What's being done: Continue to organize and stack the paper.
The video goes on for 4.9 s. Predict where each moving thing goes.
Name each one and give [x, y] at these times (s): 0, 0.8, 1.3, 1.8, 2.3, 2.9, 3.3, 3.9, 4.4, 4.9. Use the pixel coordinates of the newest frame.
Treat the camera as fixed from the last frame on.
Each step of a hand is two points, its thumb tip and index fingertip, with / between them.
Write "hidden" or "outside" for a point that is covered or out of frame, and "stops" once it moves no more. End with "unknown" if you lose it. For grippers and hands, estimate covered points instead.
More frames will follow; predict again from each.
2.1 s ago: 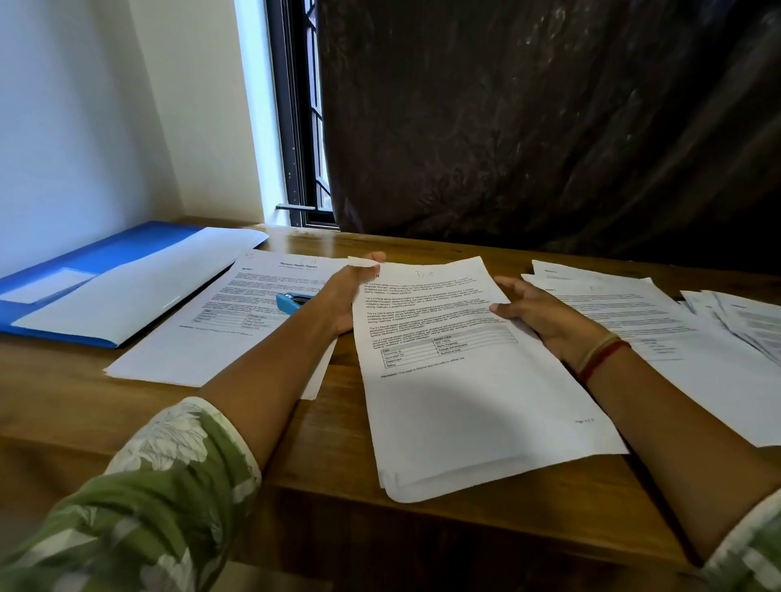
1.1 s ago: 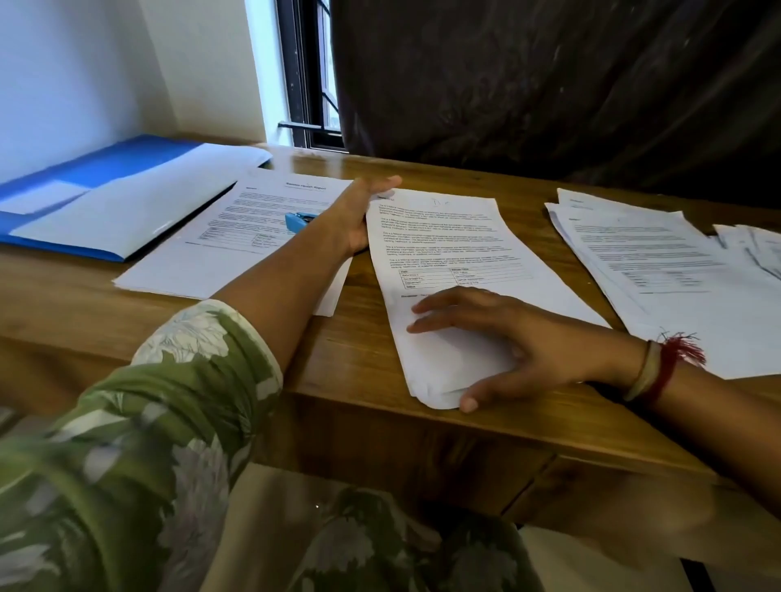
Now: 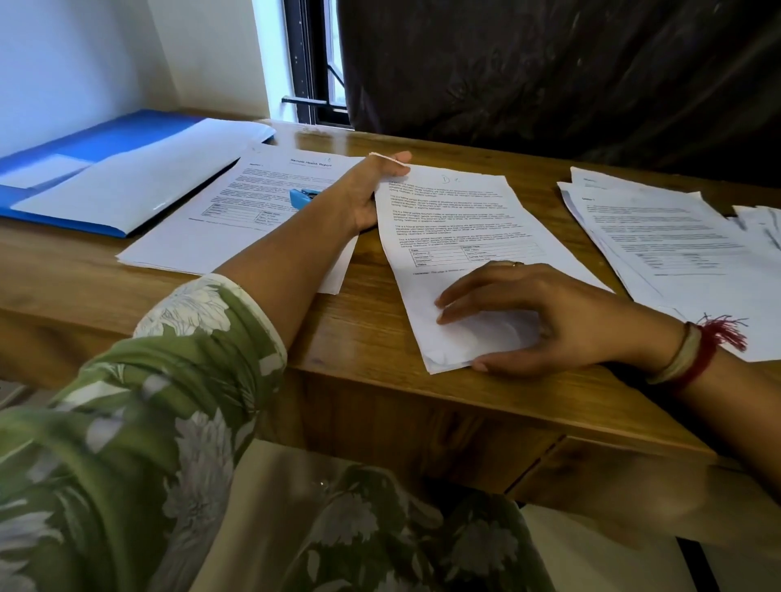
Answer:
stack of printed papers: [470, 250] [484, 241] [487, 197] [493, 159] [538, 54] [535, 87] [517, 148] [490, 145] [504, 210] [518, 259]
left hand: [413, 177]/[414, 163] [405, 161]/[407, 139] [422, 172]/[426, 169] [418, 131]/[429, 107] [449, 37]/[456, 1] [429, 106]/[443, 82] [423, 115]/[418, 129] [397, 129]/[414, 124] [437, 162]/[442, 166] [451, 180]/[451, 204]
right hand: [471, 355]/[435, 312] [527, 205]/[514, 194] [549, 194]/[548, 170] [552, 184]/[548, 153] [606, 114]/[615, 71] [588, 154]/[607, 114] [587, 168]/[597, 138] [563, 174]/[555, 140] [582, 197]/[565, 198] [607, 195]/[594, 194]

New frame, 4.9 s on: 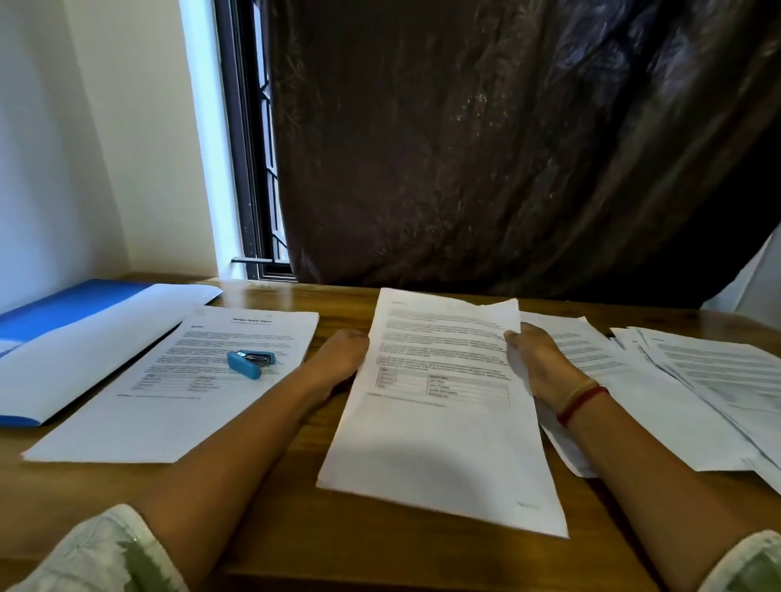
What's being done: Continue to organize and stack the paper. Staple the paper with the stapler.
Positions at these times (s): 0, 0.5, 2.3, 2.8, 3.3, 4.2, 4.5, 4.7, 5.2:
stack of printed papers: [444, 397] [409, 423] [414, 441] [416, 434] [417, 427] stops
small blue stapler: [249, 363] [249, 363] [249, 363] [240, 358] [337, 247] [377, 290] [379, 290] [371, 290] [367, 293]
left hand: [374, 333]/[377, 354] [328, 335]/[337, 338] [350, 329]/[357, 335] unknown
right hand: [506, 333]/[497, 331] [467, 349]/[460, 339] [359, 311]/[361, 300] [230, 376]/[247, 347] [347, 239]/[323, 245] [366, 292]/[374, 297] [368, 296]/[378, 299] [360, 298]/[368, 300] [357, 297]/[362, 305]

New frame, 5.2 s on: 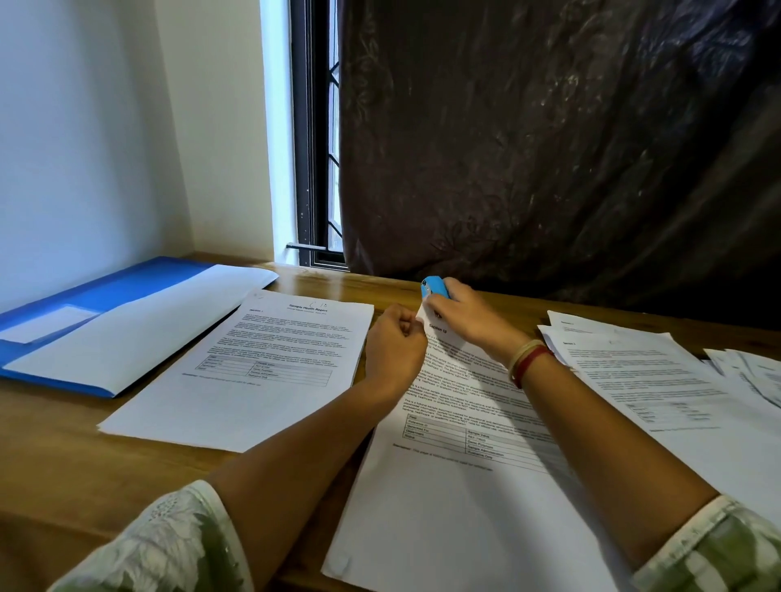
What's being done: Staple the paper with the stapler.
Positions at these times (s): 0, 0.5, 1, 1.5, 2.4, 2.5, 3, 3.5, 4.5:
stack of printed papers: [476, 439] [473, 441] [478, 445] [473, 446] [469, 446] [468, 446] [474, 444] [319, 365] [280, 376]
small blue stapler: [434, 289] [427, 299] [426, 303] [424, 301] [475, 277] [478, 276] [534, 272] [522, 306] [332, 384]
left hand: [419, 316]/[421, 318] [419, 317]/[422, 320] [421, 311]/[423, 321] [441, 315]/[441, 327] [421, 321]/[420, 325] [415, 318]/[418, 325] [434, 325]/[433, 327] [287, 262]/[278, 261] [250, 292]/[234, 267]
right hand: [423, 293]/[427, 302] [420, 298]/[421, 321] [418, 307]/[422, 320] [419, 309]/[421, 321] [477, 269]/[465, 278] [482, 269]/[468, 275] [537, 260]/[518, 253] [537, 300]/[509, 302] [311, 401]/[338, 347]

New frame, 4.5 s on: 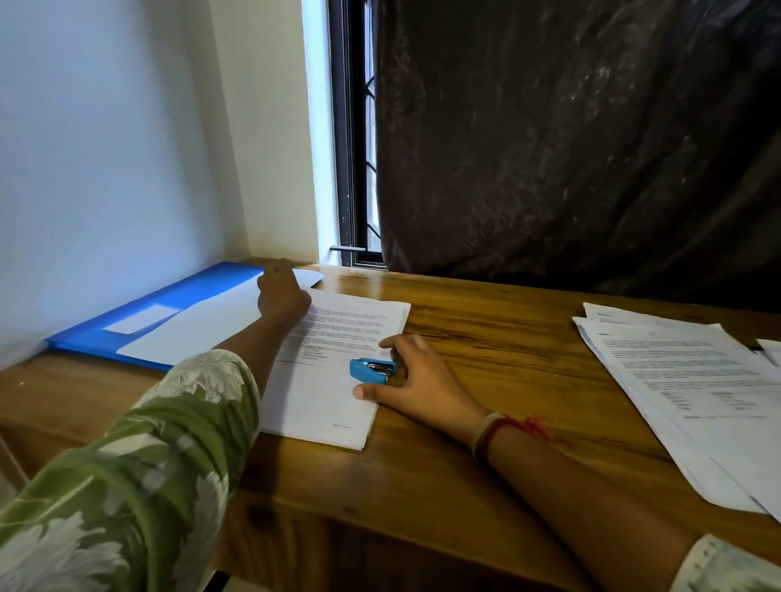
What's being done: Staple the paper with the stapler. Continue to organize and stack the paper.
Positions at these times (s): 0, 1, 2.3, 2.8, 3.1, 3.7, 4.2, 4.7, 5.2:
stack of printed papers: [327, 364] [302, 355] stops
stack of printed papers: [696, 397] [770, 411] [549, 386] [548, 381] [550, 377] [562, 382] [560, 392] stops
left hand: [300, 290]/[286, 269] [597, 314]/[606, 321] [487, 324]/[461, 297] [480, 329]/[462, 301] [481, 333]/[465, 300] [496, 327]/[498, 310] [493, 315]/[501, 324] [486, 325]/[489, 317] [503, 335]/[502, 318]
right hand: [355, 381]/[377, 337] [642, 352]/[689, 350] [597, 335]/[624, 326] [616, 319]/[611, 325] [620, 313]/[623, 309] [626, 318]/[619, 322] [600, 337]/[616, 314] [611, 318]/[633, 309] [623, 331]/[626, 338]

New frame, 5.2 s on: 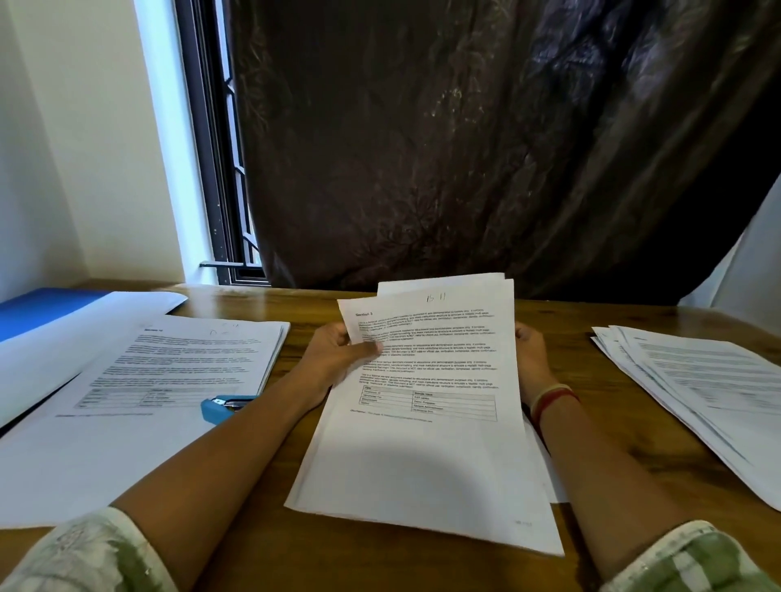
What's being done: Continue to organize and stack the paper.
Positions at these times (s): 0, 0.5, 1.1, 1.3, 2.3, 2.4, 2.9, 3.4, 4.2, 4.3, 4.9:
stack of printed papers: [427, 405] [427, 405] [424, 414] [424, 418] [422, 407] [421, 405] [409, 423] [408, 427] [406, 430] [406, 432] [405, 440]
left hand: [381, 348]/[381, 330] [373, 334]/[378, 340] [366, 335]/[372, 340] [364, 334]/[370, 343] [359, 332]/[361, 342] [359, 332]/[362, 341] [361, 328]/[350, 342] [361, 331]/[352, 344] [366, 322]/[360, 343] unknown
right hand: [489, 332]/[491, 338] [484, 322]/[483, 315] [510, 295]/[464, 311] [465, 343]/[471, 318] [500, 305]/[502, 313] [500, 302]/[494, 303] [496, 300]/[472, 302] [475, 335]/[489, 301] [506, 308]/[456, 317] [531, 287]/[479, 298] [485, 382]/[488, 366]

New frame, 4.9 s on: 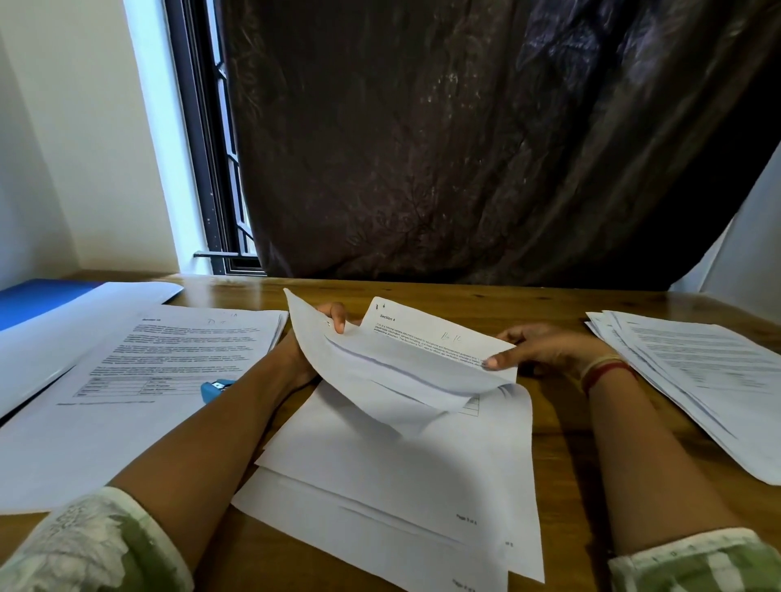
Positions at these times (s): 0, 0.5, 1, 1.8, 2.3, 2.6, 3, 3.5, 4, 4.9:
stack of printed papers: [405, 425] [419, 390] [420, 365] [415, 364] [416, 376] [407, 379] [410, 379] [409, 384] stops
right hand: [484, 367]/[486, 351] [481, 306]/[474, 314] [527, 299]/[530, 300] [503, 252]/[498, 247] [464, 330]/[463, 325] [451, 331]/[451, 330] [477, 302]/[461, 319] [471, 310]/[480, 299] [475, 304]/[487, 310] [454, 321]/[455, 325]

